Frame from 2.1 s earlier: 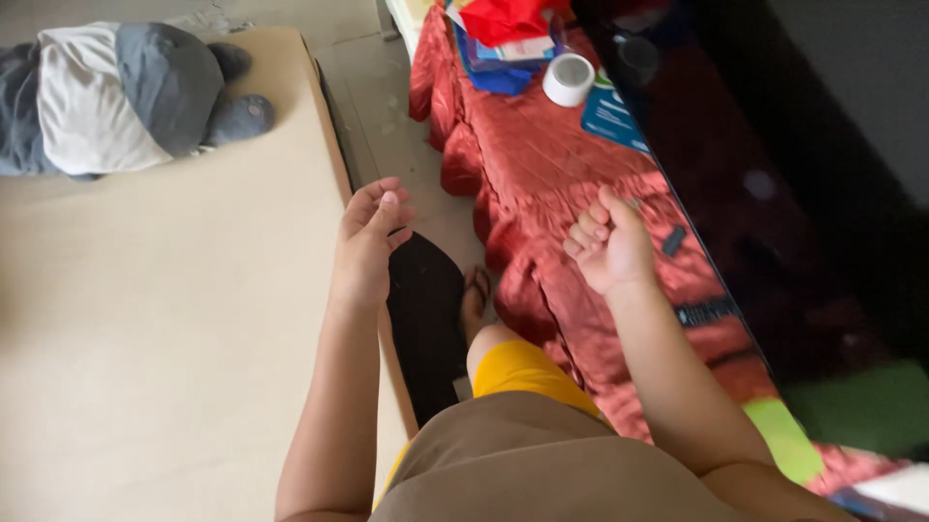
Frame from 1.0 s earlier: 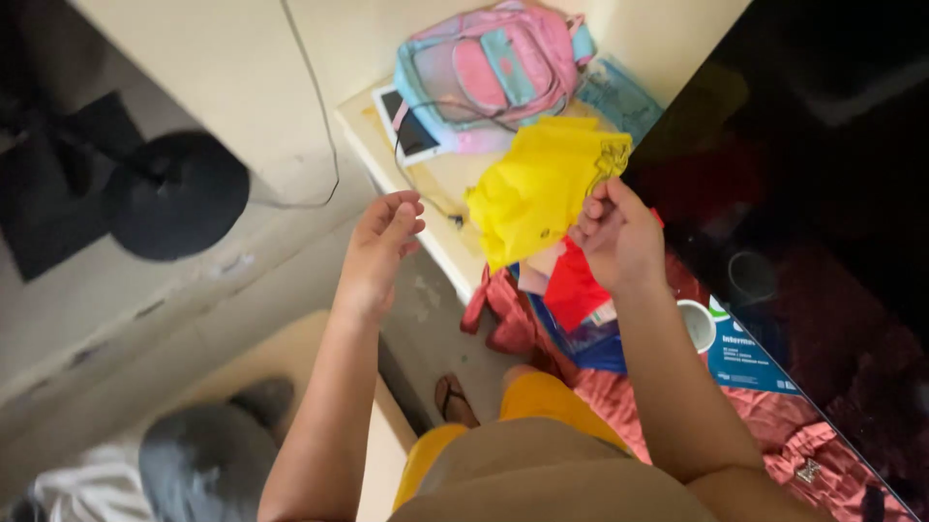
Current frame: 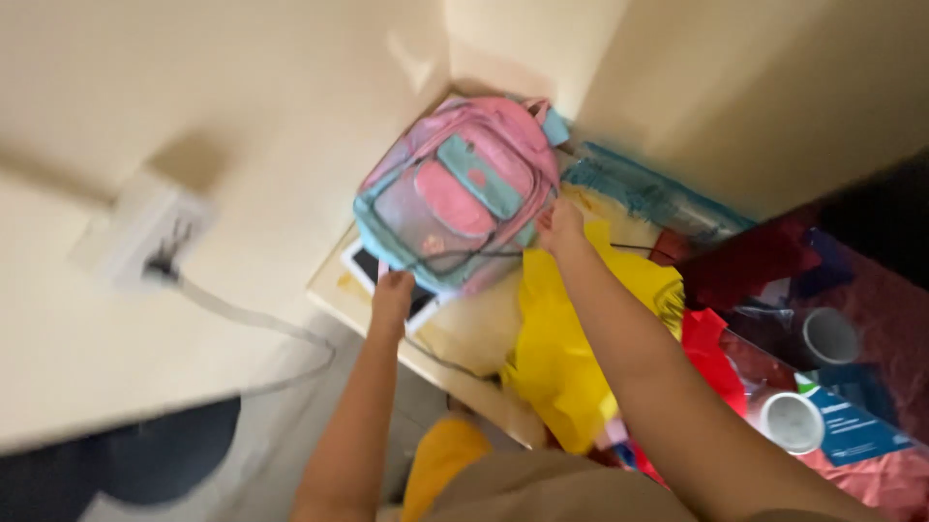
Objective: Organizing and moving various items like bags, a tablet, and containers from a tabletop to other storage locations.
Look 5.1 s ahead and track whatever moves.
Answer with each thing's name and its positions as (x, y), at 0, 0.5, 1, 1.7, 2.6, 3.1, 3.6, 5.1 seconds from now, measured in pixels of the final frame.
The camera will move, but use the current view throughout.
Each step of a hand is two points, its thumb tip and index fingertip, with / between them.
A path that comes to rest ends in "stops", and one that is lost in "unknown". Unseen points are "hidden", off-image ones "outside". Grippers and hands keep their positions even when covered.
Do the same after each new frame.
pink and teal backpack: (459, 191) (467, 207) (488, 111) (612, 331) outside outside outside outside
white tablet: (389, 286) (389, 286) (403, 271) (411, 333) hidden hidden hidden hidden
left hand: (409, 277)/(410, 275) (422, 266)/(419, 268) (432, 286)/(434, 293) (519, 372)/(538, 360) outside outside outside outside
right hand: (550, 201)/(550, 204) (525, 205)/(529, 217) (511, 135)/(514, 130) outside/(776, 516) outside outside outside unknown

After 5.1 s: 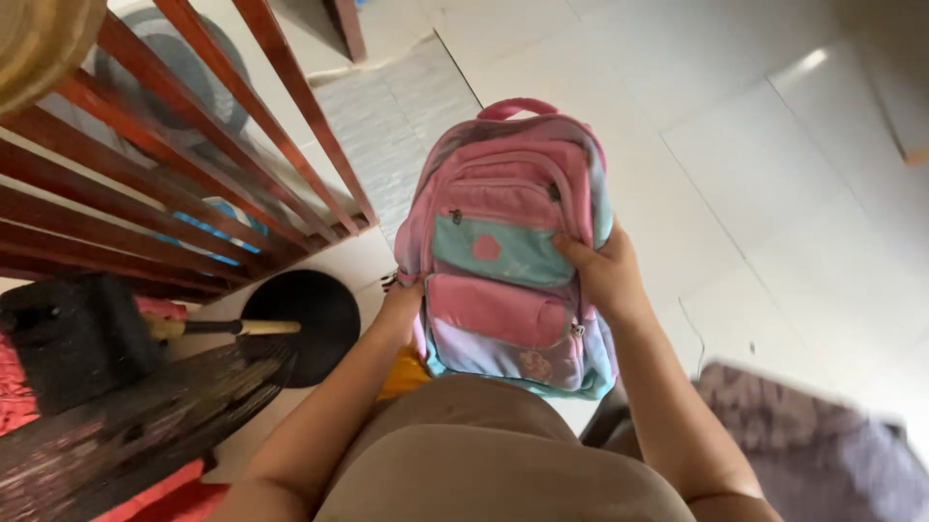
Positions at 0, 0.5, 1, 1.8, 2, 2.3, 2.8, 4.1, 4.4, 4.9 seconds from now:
pink and teal backpack: (505, 249) (479, 61) outside outside outside outside outside outside outside hidden
left hand: (429, 273)/(429, 265) (430, 125)/(430, 123) outside outside outside outside outside outside outside outside
right hand: (558, 238)/(567, 201) (521, 15)/outside outside outside outside outside outside outside outside outside

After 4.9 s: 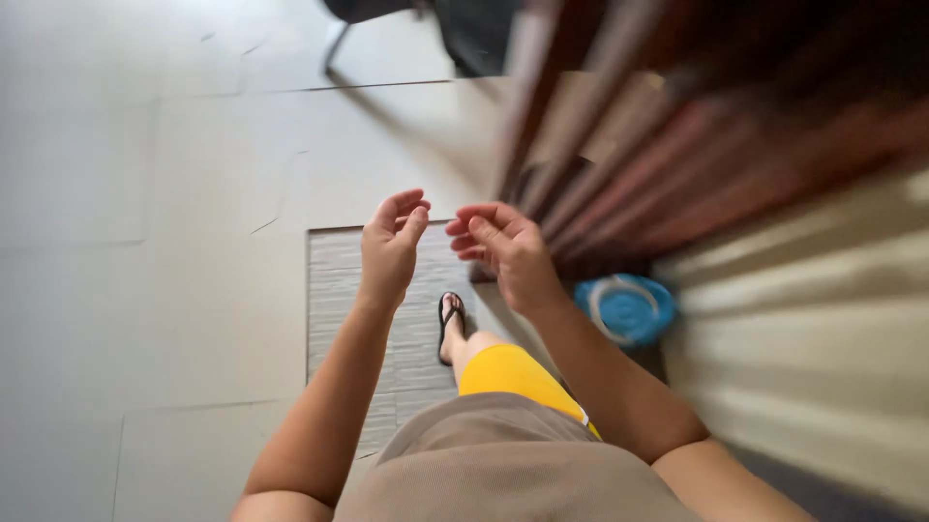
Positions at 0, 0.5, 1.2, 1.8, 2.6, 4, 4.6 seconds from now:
left hand: (419, 211)/(417, 193) (255, 118)/(260, 109) outside outside outside outside outside
right hand: (478, 220)/(462, 216) (290, 89)/(280, 87) outside outside outside outside outside

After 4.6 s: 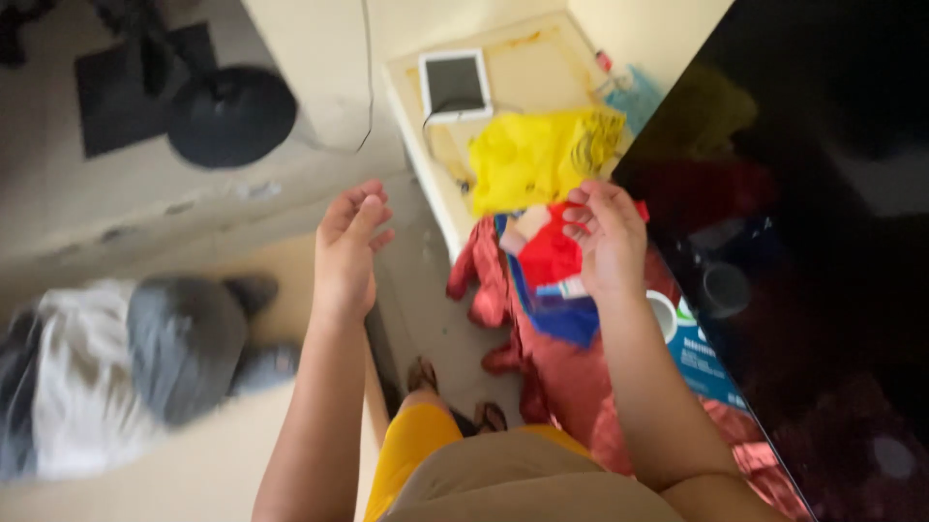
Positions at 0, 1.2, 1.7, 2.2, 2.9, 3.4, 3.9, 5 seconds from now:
yellow printed bag: (543, 160) (543, 160) (537, 137) (635, 239) (662, 348) (665, 384) (647, 367) (647, 367)
black power cord: (433, 116) (433, 116) (433, 116) (516, 102) (613, 107) (574, 182) (523, 54) (523, 54)
crumpled white paper: hidden hidden hidden (527, 190) (527, 190) (527, 190) (527, 190) (466, 206)
left hand: (371, 200)/(377, 187) (465, 72)/(469, 78) (457, 149)/(464, 141) (467, 171)/(468, 172) (623, 259)/(627, 262) (616, 340)/(627, 328) (567, 194)/(578, 183) (476, 158)/(479, 162)
right hand: (598, 195)/(592, 187) (517, 113)/(571, 96) (536, 155)/(552, 147) (631, 246)/(661, 227) (655, 350)/(696, 357) (643, 368)/(656, 395) (646, 312)/(673, 324) (482, 169)/(488, 162)

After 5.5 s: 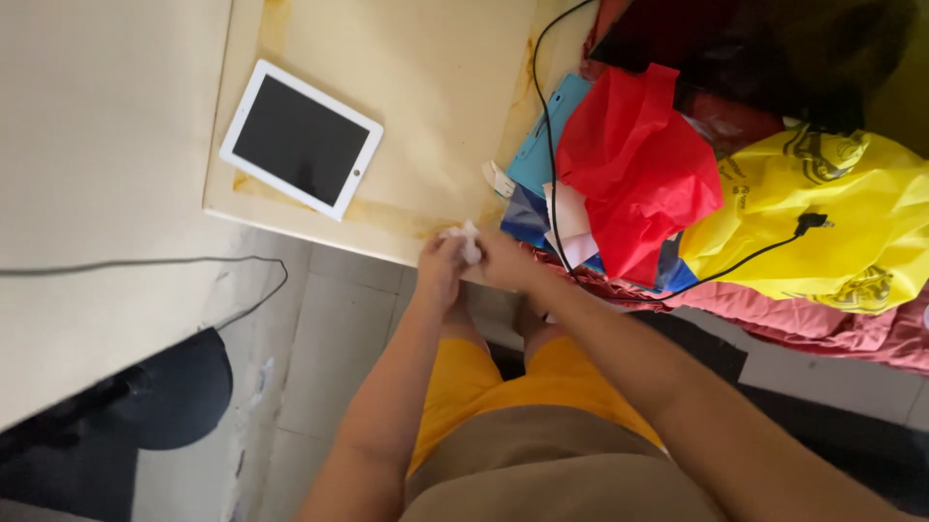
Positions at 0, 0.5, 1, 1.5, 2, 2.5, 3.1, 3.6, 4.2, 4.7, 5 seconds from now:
yellow printed bag: (813, 220) (813, 220) (813, 220) (813, 220) (813, 220) (813, 220) (813, 220) (785, 189) (780, 199) (774, 211) (774, 211)
white tablet: (300, 141) (300, 141) (300, 141) (303, 147) (349, 145) (535, 180) (841, 331) (860, 262) (903, 244) (884, 243) (884, 243)
crumpled white paper: (464, 241) (389, 280) hidden hidden hidden hidden hidden hidden hidden hidden hidden
small white paper scrap: (498, 178) (471, 179) (409, 296) hidden hidden hidden hidden hidden hidden hidden hidden
left hand: (463, 240)/(462, 231) (380, 289)/(357, 284) (360, 230)/(341, 222) (318, 189)/(305, 198) (334, 191)/(327, 176) (488, 179)/(486, 193) (823, 321)/(808, 301) (796, 262)/(815, 220) (828, 277)/(849, 248) (533, 139)/(525, 113) (406, 88)/(379, 55)
right hand: (467, 263)/(461, 245) (482, 184)/(482, 166) (412, 267)/(410, 258) (357, 140)/(360, 103) (392, 160)/(399, 145) (559, 254)/(560, 233) (865, 397)/(875, 375) (898, 312)/(898, 300) (913, 270)/outside (672, 181)/(676, 168) (501, 39)/(501, 31)

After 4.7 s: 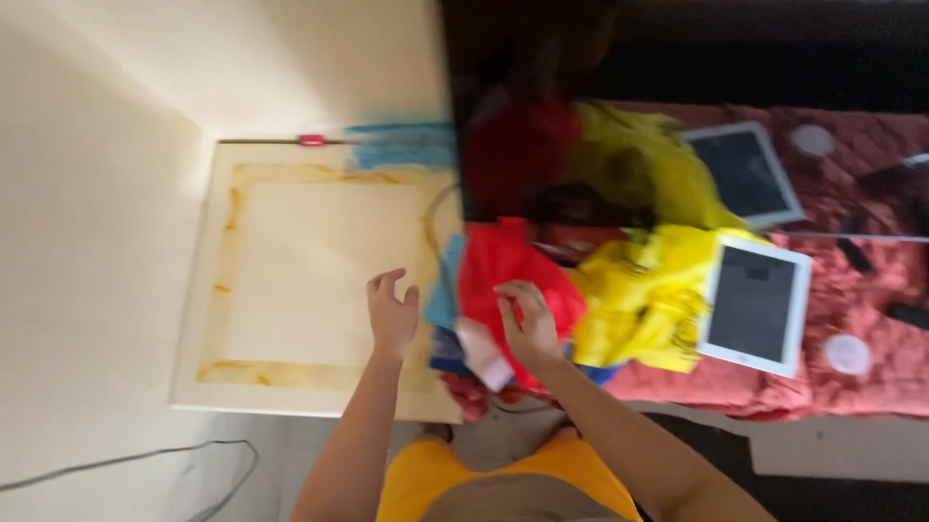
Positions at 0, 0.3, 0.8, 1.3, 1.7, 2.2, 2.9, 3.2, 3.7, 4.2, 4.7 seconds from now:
long blue plastic package: (402, 146) (402, 146) (402, 146) (402, 146) (402, 146) (460, 139) (294, 148) (275, 169) (298, 189) (329, 194) (471, 287)
left hand: (413, 290)/(402, 272) (330, 270)/(307, 251) (328, 264)/(297, 237) (320, 261)/(303, 246) (334, 270)/(305, 248) (329, 268)/(305, 247) (341, 220)/(302, 179) (329, 224)/(311, 197) (333, 219)/(318, 204) (342, 224)/(328, 181) (415, 309)/(412, 256)
right hand: (505, 300)/(502, 290) (376, 228)/(377, 222) (310, 155)/(304, 149) (312, 151)/(309, 136) (296, 158)/(295, 146) (417, 170)/(417, 160) (323, 164)/(329, 156) (311, 216)/(289, 181) (338, 224)/(329, 208) (359, 231)/(364, 226) (531, 303)/(526, 298)

